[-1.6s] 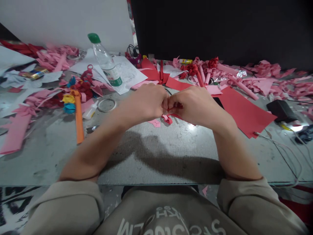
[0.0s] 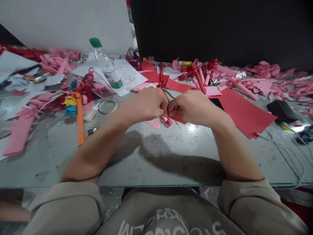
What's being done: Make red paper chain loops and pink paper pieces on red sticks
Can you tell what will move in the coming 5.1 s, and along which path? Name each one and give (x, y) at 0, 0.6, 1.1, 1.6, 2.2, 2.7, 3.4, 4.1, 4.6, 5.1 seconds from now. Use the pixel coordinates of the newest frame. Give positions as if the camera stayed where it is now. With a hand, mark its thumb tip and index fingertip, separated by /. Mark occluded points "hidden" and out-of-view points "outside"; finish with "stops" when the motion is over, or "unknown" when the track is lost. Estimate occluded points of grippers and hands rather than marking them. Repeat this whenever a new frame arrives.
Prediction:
thin rolled red paper stick: (173, 117) (169, 115) (167, 114) (167, 113) (167, 113) (166, 113) (166, 112) (166, 112) stops
right hand: (175, 111)/(173, 114) (177, 110)/(179, 116) (176, 108)/(174, 113) (175, 109)/(172, 114) (175, 109)/(175, 113) (172, 110)/(171, 114) (174, 112)/(176, 117) (175, 108)/(170, 113) stops

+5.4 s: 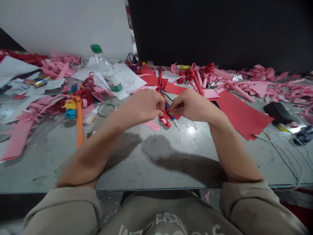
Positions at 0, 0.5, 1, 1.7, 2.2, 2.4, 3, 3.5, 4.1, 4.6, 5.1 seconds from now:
thin rolled red paper stick: (166, 112) (166, 110) (168, 109) (171, 123) (165, 144) (163, 143) (166, 137) stops
left hand: (161, 111)/(162, 114) (162, 108)/(164, 112) (166, 107)/(162, 113) (169, 124)/(168, 126) (159, 147)/(161, 146) (157, 148)/(159, 147) (164, 137)/(163, 139) stops
right hand: (172, 111)/(168, 114) (173, 110)/(169, 114) (170, 111)/(168, 113) (172, 128)/(172, 127) (166, 148)/(167, 147) (162, 148)/(165, 146) (167, 139)/(165, 140) (167, 136)/(164, 138) (170, 137)/(164, 139) (167, 135)/(167, 135) (169, 135)/(166, 133)

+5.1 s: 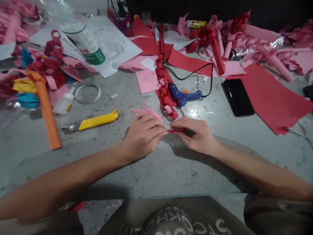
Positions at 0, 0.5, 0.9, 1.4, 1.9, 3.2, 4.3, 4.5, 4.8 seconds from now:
thin rolled red paper stick: (170, 131) (170, 131) (170, 133) (170, 134) (168, 123) (167, 125) (168, 127) (168, 127) (159, 126)
left hand: (167, 131)/(166, 133) (162, 129)/(165, 132) (164, 135)/(168, 136) (163, 134)/(167, 134) (171, 122)/(167, 127) (168, 123)/(170, 125) (171, 127)/(174, 127) (171, 128)/(175, 130) (163, 122)/(167, 124)
right hand: (176, 131)/(171, 128) (172, 136)/(171, 129) (170, 136)/(172, 139) (172, 134)/(172, 138) (158, 144)/(161, 132) (167, 140)/(167, 143) (168, 138)/(165, 143) (168, 139)/(164, 144) (166, 132)/(162, 130)

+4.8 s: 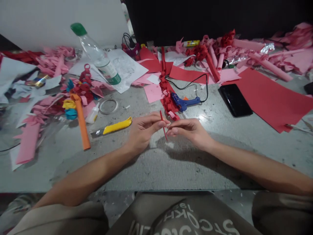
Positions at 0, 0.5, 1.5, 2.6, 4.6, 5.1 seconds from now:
thin rolled red paper stick: (164, 127) (169, 137) stops
thin white tape roll: (108, 106) (128, 113) (178, 128) (173, 133) (176, 138) (174, 137)
left hand: (166, 122)/(169, 124) (144, 159)/(157, 159) (163, 137)/(170, 135) (163, 135)/(166, 136) unknown

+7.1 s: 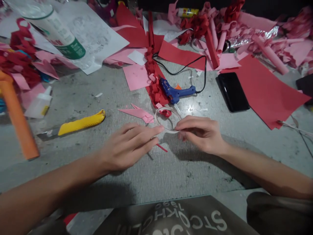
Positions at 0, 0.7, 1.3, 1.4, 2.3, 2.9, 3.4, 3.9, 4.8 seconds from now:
thin white tape roll: (168, 120) (170, 135) (170, 141) (170, 141) (169, 134) (168, 126) (165, 132) stops
left hand: (151, 143)/(158, 141) (147, 148)/(156, 146) (150, 145)/(158, 142) (150, 145)/(158, 141) (152, 145)/(156, 147) (154, 148)/(162, 147) (157, 150)/(163, 149) stops
right hand: (181, 133)/(175, 133) (186, 153)/(173, 155) (188, 158)/(177, 162) (186, 156)/(176, 161) (181, 143)/(177, 136) (180, 143)/(172, 136) (177, 144)/(168, 144) (178, 144)/(170, 146) (177, 145)/(169, 146)

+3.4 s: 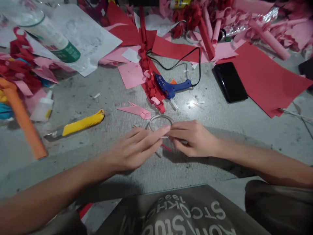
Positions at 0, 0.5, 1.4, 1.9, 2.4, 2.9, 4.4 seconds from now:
thin rolled red paper stick: (162, 145) (162, 145) (162, 145) (162, 145) (162, 145) (166, 138) (164, 133)
thin white tape roll: (161, 127) (161, 126) (162, 127) (161, 126) (163, 120) (171, 120) (170, 117)
left hand: (155, 144)/(161, 143) (156, 144)/(161, 141) (156, 144)/(161, 142) (156, 144)/(161, 142) (151, 140)/(156, 137) (158, 139)/(165, 138) (156, 134)/(160, 133)
right hand: (173, 137)/(165, 138) (175, 137)/(167, 140) (174, 138)/(167, 140) (173, 138)/(165, 140) (173, 134)/(166, 134) (169, 135)/(165, 133) (171, 131)/(170, 130)

